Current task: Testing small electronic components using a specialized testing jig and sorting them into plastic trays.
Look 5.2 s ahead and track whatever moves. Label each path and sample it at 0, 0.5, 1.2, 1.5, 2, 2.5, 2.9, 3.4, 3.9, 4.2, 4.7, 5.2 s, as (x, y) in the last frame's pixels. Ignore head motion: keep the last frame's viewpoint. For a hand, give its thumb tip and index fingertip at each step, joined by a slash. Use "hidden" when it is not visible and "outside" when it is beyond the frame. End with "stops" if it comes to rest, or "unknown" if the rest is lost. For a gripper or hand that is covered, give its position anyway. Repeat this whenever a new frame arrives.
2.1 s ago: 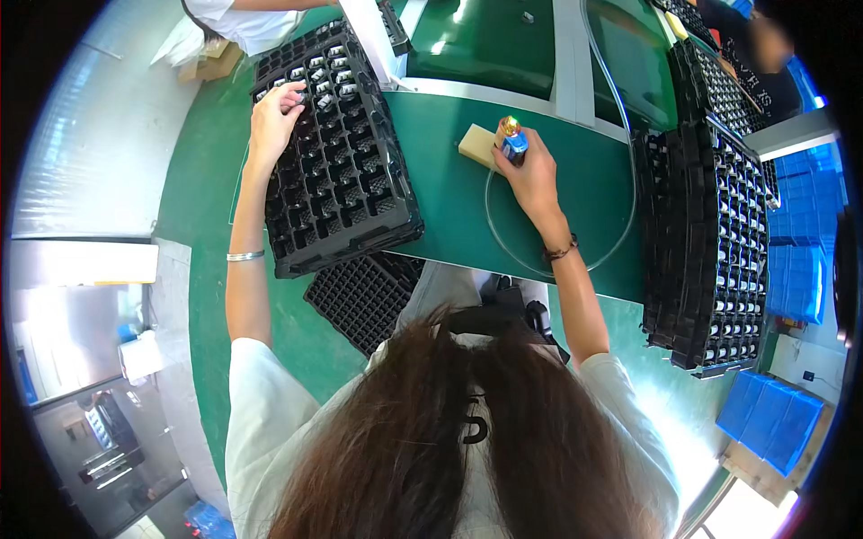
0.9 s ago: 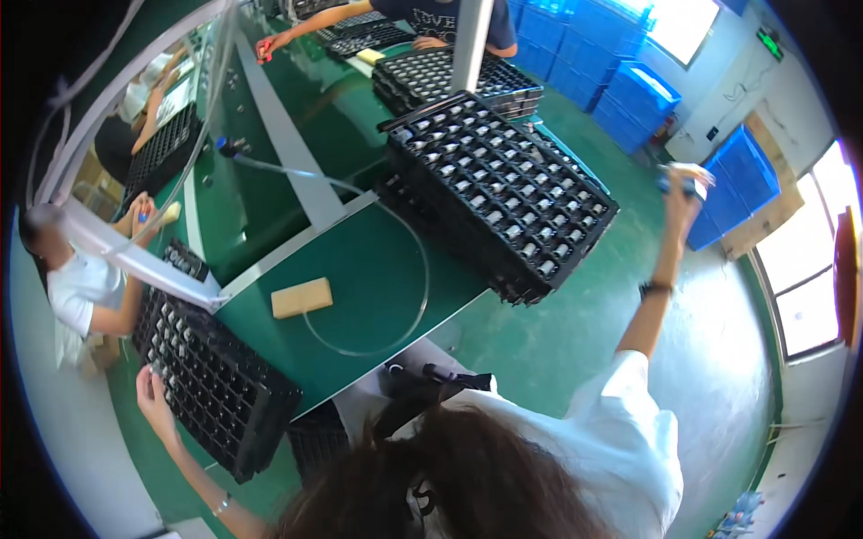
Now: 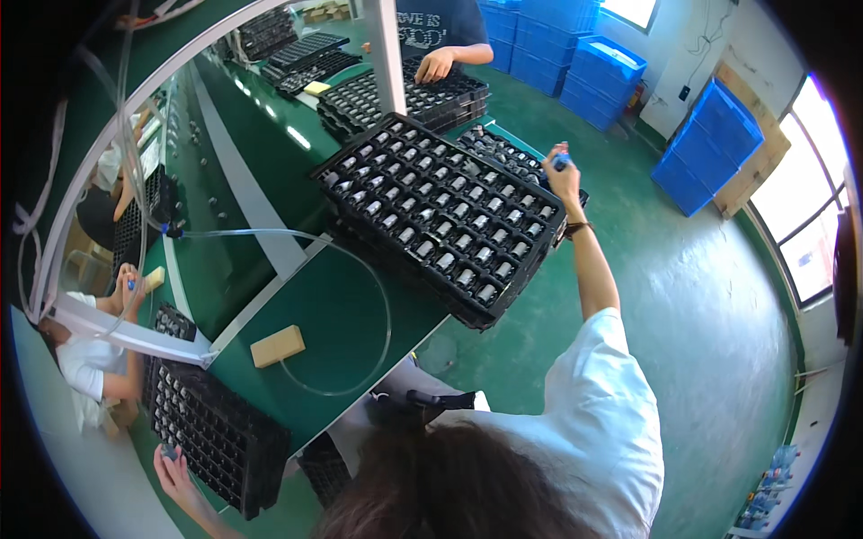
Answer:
blue and beige handheld testing jig: (560, 160) (403, 343) (322, 392) (323, 394) (272, 331) (267, 338) (270, 336) (271, 334) (237, 238) (232, 235) (237, 320) (268, 383)
small gray metal component: (170, 453) (309, 397) (314, 411) (314, 413) hidden hidden hidden hidden hidden hidden (184, 293) (184, 293)
small gray metal component: hidden hidden hidden hidden hidden hidden hidden hidden (180, 409) (174, 413) (220, 407) (251, 412)
left hand: (162, 461)/(158, 446) (309, 403)/(308, 382) (312, 414)/(311, 396) (313, 412)/(309, 394) (274, 435)/(258, 416) (199, 466)/(185, 454) (190, 454)/(177, 443) (183, 431)/(173, 422) (190, 408)/(183, 406) (173, 417)/(173, 414) (228, 401)/(223, 389) (262, 402)/(261, 392)
right hand: (546, 159)/(553, 162) (396, 327)/(388, 304) (316, 382)/(307, 374) (316, 391)/(309, 383) (267, 343)/(265, 325) (290, 363)/(272, 322) (271, 349)/(269, 328) (271, 345)/(271, 326) (230, 250)/(238, 237) (226, 246)/(233, 233) (226, 298)/(225, 305) (259, 372)/(254, 376)

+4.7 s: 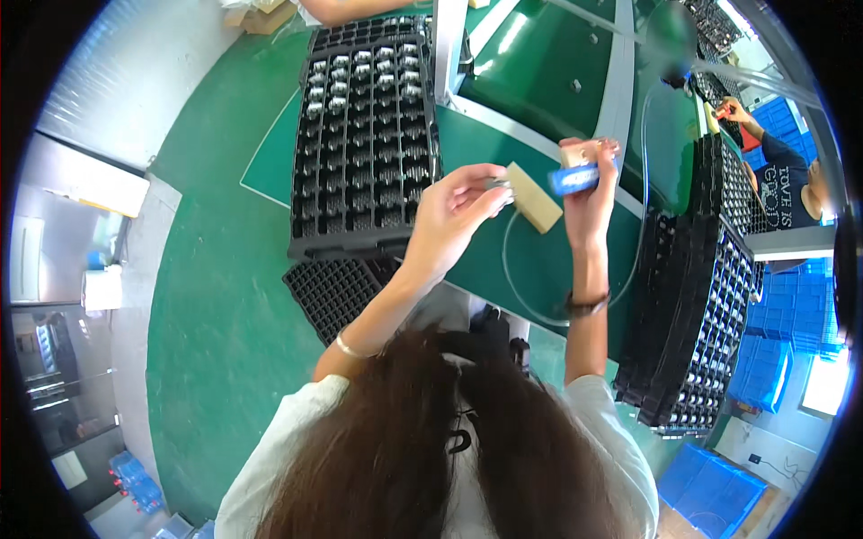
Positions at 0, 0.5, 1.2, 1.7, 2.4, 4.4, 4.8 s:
blue and beige handheld testing jig: (583, 166) (565, 257) (552, 187) (544, 188) (575, 97) (558, 207) (550, 195)
small gray metal component: (500, 190) (526, 240) hidden hidden hidden (591, 74) (591, 74)
small gray metal component: hidden hidden hidden (402, 82) (453, 249) hidden hidden
left hand: (502, 194)/(505, 175) (533, 250)/(534, 238) (364, 100)/(372, 83) (411, 90)/(411, 82) (444, 216)/(477, 234) (471, 241)/(472, 206) (345, 107)/(340, 98)
right hand: (609, 150)/(589, 143) (583, 248)/(552, 225) (539, 183)/(550, 183) (611, 215)/(598, 201) (560, 90)/(574, 93) (548, 197)/(553, 195) (542, 208)/(585, 187)

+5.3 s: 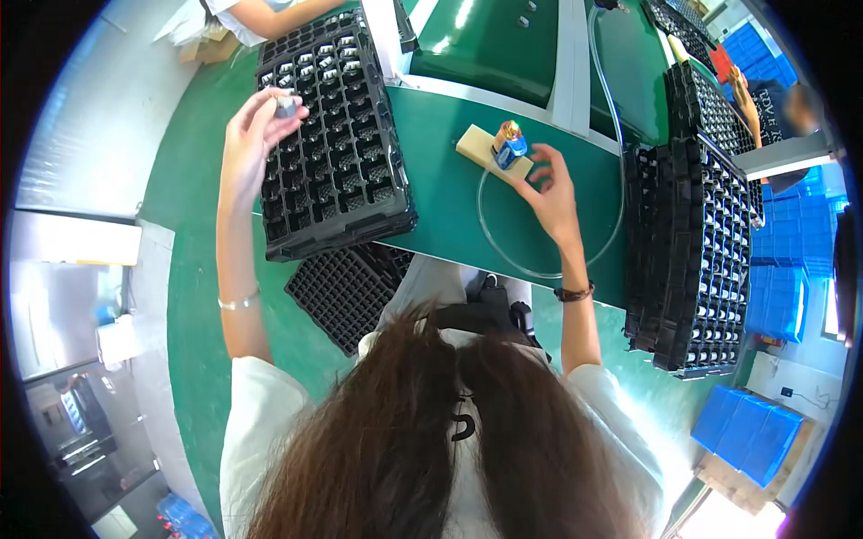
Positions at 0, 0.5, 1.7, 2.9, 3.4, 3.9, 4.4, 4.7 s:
blue and beige handheld testing jig: (508, 146) (531, 67) (540, 206) (507, 143) (509, 119) (538, 34) (536, 120) (537, 194)
small gray metal component: (286, 105) (468, 257) (509, 204) hidden hidden hidden (512, 21) (512, 21)
small gray metal component: hidden hidden hidden hidden (266, 102) (260, 144) (458, 168) (495, 194)
left hand: (272, 99)/(288, 93) (455, 242)/(472, 238) (495, 217)/(502, 197) (250, 107)/(245, 94) (268, 107)/(263, 100) (245, 145)/(269, 129) (453, 183)/(449, 157) (488, 208)/(491, 186)
right hand: (512, 181)/(535, 149) (514, 64)/(528, 66) (560, 186)/(536, 174) (486, 167)/(518, 131) (493, 124)/(505, 117) (525, 31)/(540, 29) (556, 97)/(541, 88) (558, 176)/(534, 158)

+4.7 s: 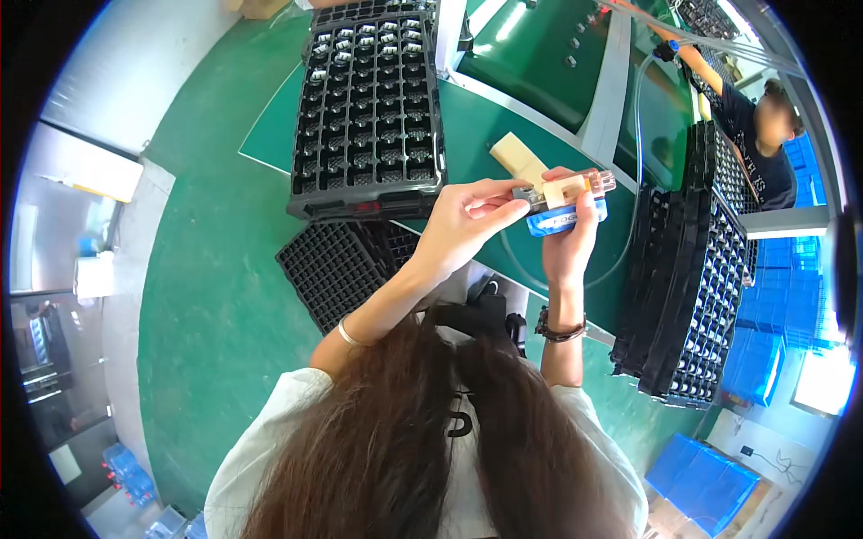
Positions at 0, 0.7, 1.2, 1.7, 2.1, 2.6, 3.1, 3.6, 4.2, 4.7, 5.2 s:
blue and beige handheld testing jig: (569, 203) (549, 167) (539, 158) (540, 155) (580, 74) (591, 70) (563, 193) (542, 214) (548, 154) (537, 155) (587, 82)
small gray metal component: (526, 198) hidden hidden hidden hidden hidden (581, 38) stops
small gray metal component: hidden hidden hidden (305, 78) (316, 83) (346, 85) (523, 194) (510, 207) hidden hidden hidden
small gray metal component: hidden hidden hidden hidden hidden hidden hidden hidden hidden (330, 51) (494, 241)
left hand: (523, 206)/(527, 188) (448, 211)/(456, 176) (303, 80)/(298, 57) (313, 85)/(314, 68) (320, 85)/(319, 66) (331, 64)/(344, 55) (517, 194)/(522, 185) (509, 223)/(499, 179) (351, 61)/(348, 55) (322, 42)/(322, 45) (475, 216)/(489, 226)
right hand: (591, 192)/(571, 172) (538, 157)/(546, 156) (521, 194)/(563, 167) (521, 158)/(549, 138) (565, 67)/(576, 71) (576, 59)/(588, 65) (575, 179)/(560, 166) (539, 204)/(526, 190) (523, 154)/(547, 144) (526, 187)/(555, 163) (574, 74)/(585, 78)

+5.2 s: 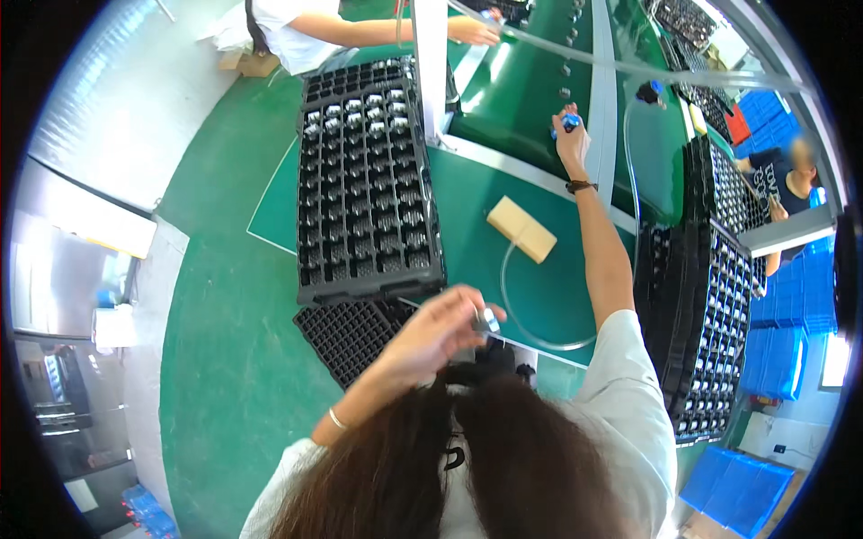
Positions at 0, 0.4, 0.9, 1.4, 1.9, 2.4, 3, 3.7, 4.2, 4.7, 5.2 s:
blue and beige handheld testing jig: (569, 121) (559, 102) (539, 218) (540, 306) (529, 284) (532, 212) (530, 215) (555, 118) (562, 104) (575, 180) (549, 269)
small gray metal component: (487, 321) (475, 308) (468, 271) (498, 315) hidden hidden hidden hidden hidden (550, 118) (550, 118)
small gray metal component: hidden hidden hidden hidden hidden hidden hidden hidden (353, 116) (357, 110) (505, 284)
left hand: (466, 300)/(481, 306) (473, 316)/(484, 306) (465, 270)/(464, 243) (502, 314)/(499, 275) (498, 313)/(474, 270) (475, 330)/(476, 299) (417, 332)/(427, 309) (358, 126)/(354, 117) (358, 120)/(352, 120) (347, 100)/(351, 107) (499, 271)/(497, 243)
right hand: (556, 115)/(567, 116) (547, 101)/(560, 100) (544, 201)/(538, 190) (544, 297)/(533, 278) (528, 276)/(522, 266) (514, 219)/(553, 196) (513, 241)/(552, 214) (539, 114)/(552, 110) (551, 101)/(563, 102) (594, 167)/(576, 166) (567, 256)/(546, 237)

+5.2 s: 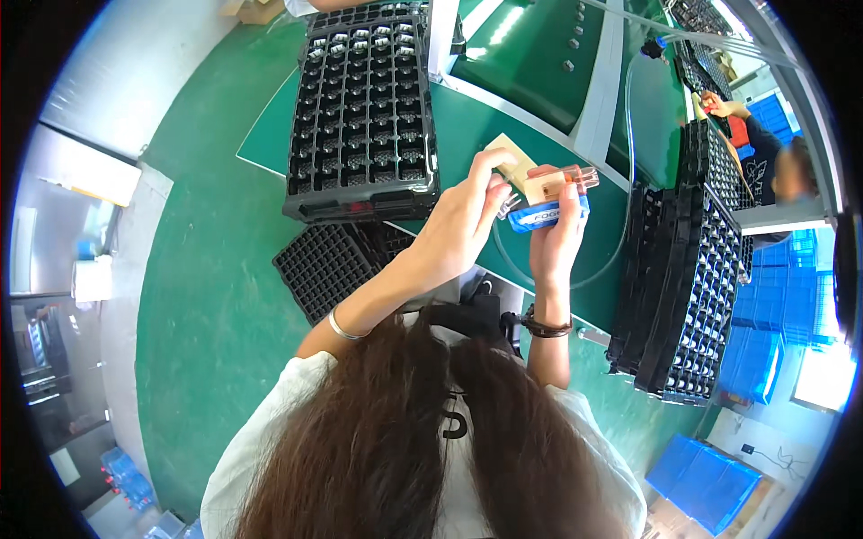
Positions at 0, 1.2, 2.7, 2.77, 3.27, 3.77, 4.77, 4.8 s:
blue and beige handheld testing jig: (553, 198) (549, 183) (538, 159) (538, 160) (536, 167) (573, 76) (541, 216) (542, 220)
small gray metal component: (508, 203) hidden hidden hidden hidden hidden (557, 75) (557, 75)
small gray metal component: hidden hidden hidden hidden (380, 36) (406, 121) (498, 219) (500, 222)
left hand: (504, 189)/(504, 161) (453, 213)/(436, 167) (385, 40)/(384, 31) (382, 41)/(382, 34) (379, 39)/(377, 35) (388, 99)/(416, 103) (498, 229)/(500, 206) (499, 233)/(500, 210)
right hand: (573, 185)/(552, 168) (544, 171)/(541, 173) (521, 165)/(541, 153) (521, 166)/(541, 154) (520, 169)/(539, 161) (560, 74)/(574, 78) (539, 206)/(531, 189) (539, 212)/(532, 194)

